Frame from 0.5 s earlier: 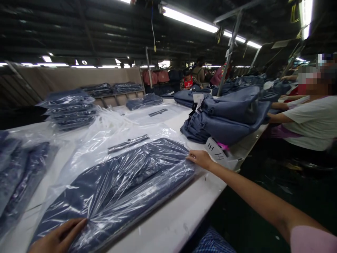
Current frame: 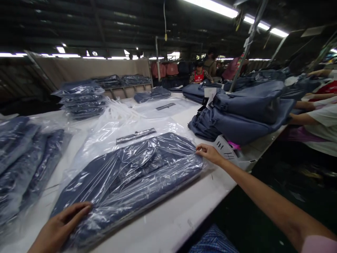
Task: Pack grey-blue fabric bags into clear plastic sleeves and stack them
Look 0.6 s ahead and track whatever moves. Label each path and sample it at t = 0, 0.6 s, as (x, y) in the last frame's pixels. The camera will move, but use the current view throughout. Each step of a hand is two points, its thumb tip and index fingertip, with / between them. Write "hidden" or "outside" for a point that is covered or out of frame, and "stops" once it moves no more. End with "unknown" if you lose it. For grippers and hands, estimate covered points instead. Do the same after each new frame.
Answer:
grey-blue bag in clear plastic sleeve: (134, 181) (153, 170)

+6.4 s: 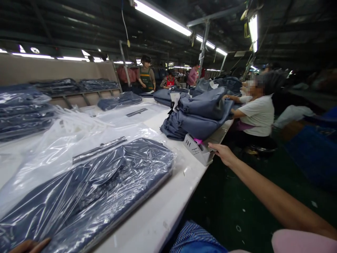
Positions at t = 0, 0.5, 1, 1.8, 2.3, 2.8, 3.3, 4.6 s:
grey-blue bag in clear plastic sleeve: hidden hidden (104, 197) (112, 193) (110, 194) (114, 190) (124, 181) (122, 181)
piece of clear tape: hidden (212, 160) (185, 175) (46, 237) (52, 229) (43, 221) hidden hidden
right hand: (210, 144)/(209, 146) (214, 159)/(212, 162) (190, 176)/(188, 177) (55, 240)/(64, 230) (61, 239)/(69, 220) (48, 220)/(53, 215) (68, 234)/(66, 218) (134, 222)/(131, 210)

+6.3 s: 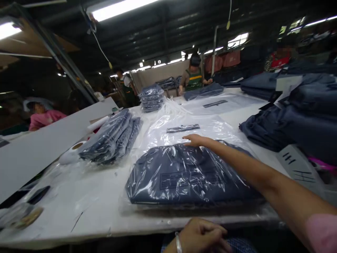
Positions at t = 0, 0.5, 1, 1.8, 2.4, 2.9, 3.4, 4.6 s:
white label backing sheet: (84, 202) (84, 202) (85, 198) outside (129, 252) (130, 252) (131, 252) hidden
small white barcode sticker: hidden hidden hidden (111, 210) (123, 235) (124, 236) (124, 234) (164, 186)
left hand: (216, 223)/(222, 224) (144, 193)/(146, 185) (97, 192)/(93, 191) outside/(99, 240) (128, 246)/(125, 227) (127, 247)/(122, 230) (124, 247)/(119, 229) (164, 205)/(163, 191)
right hand: (184, 147)/(181, 139) (202, 181)/(195, 170) (167, 212)/(154, 211) (125, 216)/(120, 216) (129, 233)/(126, 231) (131, 239)/(128, 233) (131, 238)/(129, 234) (165, 195)/(166, 192)

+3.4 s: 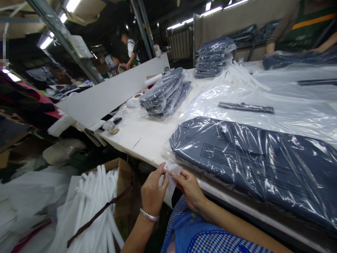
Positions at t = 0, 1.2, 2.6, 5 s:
grey-blue bag in clear plastic sleeve: (247, 159) (247, 159) (247, 159) (261, 165)
small white barcode sticker: (167, 168) (216, 153) (245, 145) (248, 150)
left hand: (166, 175)/(164, 163) (208, 168)/(218, 157) (242, 141)/(244, 130) (182, 139)/(181, 139)
right hand: (173, 173)/(170, 170) (218, 162)/(215, 160) (250, 145)/(250, 146) unknown

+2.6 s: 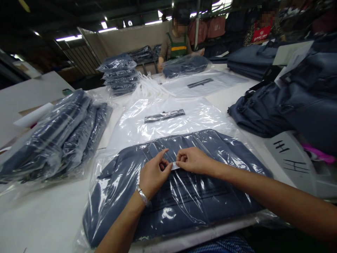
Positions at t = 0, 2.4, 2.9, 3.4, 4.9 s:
grey-blue bag in clear plastic sleeve: (179, 186) (192, 184) (161, 167) outside hidden
small white barcode sticker: (175, 166) (180, 169) (136, 159) hidden hidden
left hand: (171, 164)/(168, 149) (98, 215)/(107, 202) unknown

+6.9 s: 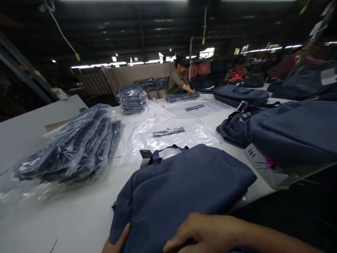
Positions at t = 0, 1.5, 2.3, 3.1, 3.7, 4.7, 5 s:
grey-blue fabric bag with handles: (182, 193) (197, 179) (200, 175) (200, 175) (201, 177) (199, 186) (195, 189)
black and white hang tag: (146, 154) (150, 152) (153, 154) (164, 162) (169, 169) (168, 181) (168, 184)
left hand: (128, 222)/(125, 220) (148, 165)/(147, 154) (142, 165)/(142, 163) (155, 176)/(154, 166) (154, 192)/(161, 171) (162, 195)/(163, 176) (164, 193)/(161, 175)
right hand: outside (140, 211)/(134, 213) (157, 162)/(155, 161) (157, 165)/(153, 163) (166, 155)/(161, 153) (182, 191)/(172, 184) (188, 193)/(186, 194)

